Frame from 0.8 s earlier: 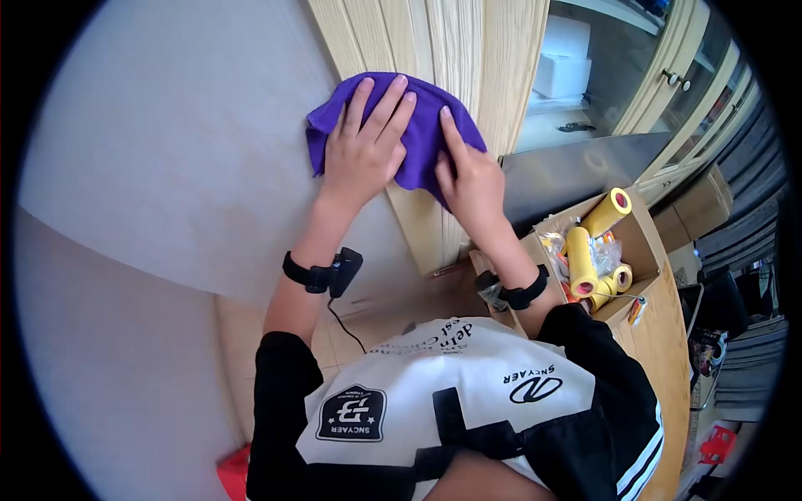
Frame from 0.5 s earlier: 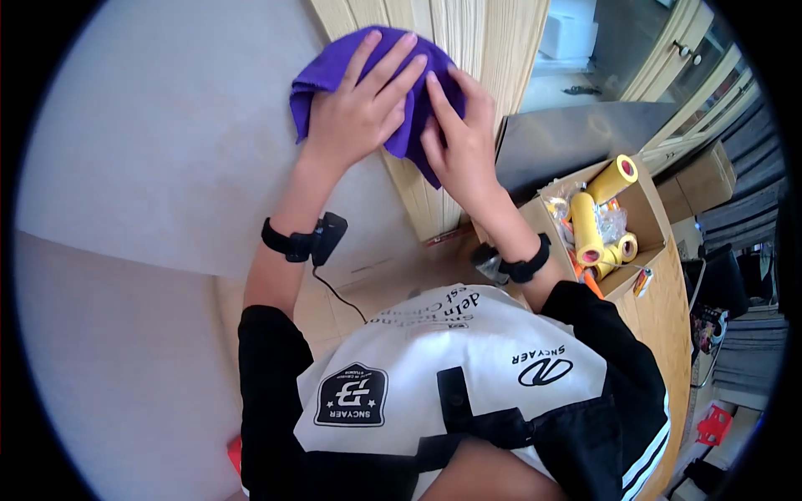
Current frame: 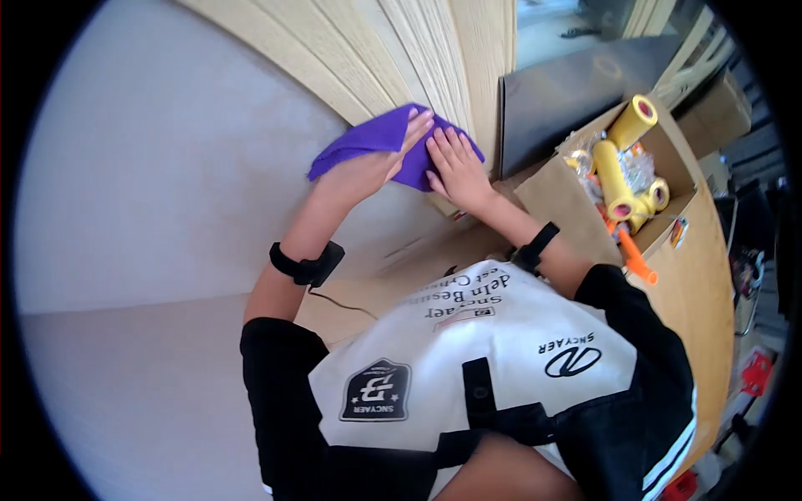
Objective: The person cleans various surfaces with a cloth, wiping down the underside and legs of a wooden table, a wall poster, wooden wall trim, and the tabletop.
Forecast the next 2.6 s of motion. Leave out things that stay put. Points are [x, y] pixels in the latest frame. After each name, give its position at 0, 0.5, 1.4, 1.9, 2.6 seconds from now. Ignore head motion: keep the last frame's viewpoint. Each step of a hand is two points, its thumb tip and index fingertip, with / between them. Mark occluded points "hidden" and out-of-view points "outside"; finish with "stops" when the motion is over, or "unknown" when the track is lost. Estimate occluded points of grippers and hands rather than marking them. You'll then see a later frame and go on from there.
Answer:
purple cloth: [396, 145] [406, 155] [425, 99] [411, 57] [394, 60]
left hand: [395, 152]/[431, 125] [409, 170]/[438, 141] [410, 124]/[414, 81] [402, 88]/[397, 42] [399, 77]/[369, 28]
right hand: [428, 172]/[425, 138] [415, 179]/[418, 151] [418, 127]/[433, 81] [423, 88]/[421, 36] [425, 95]/[418, 42]

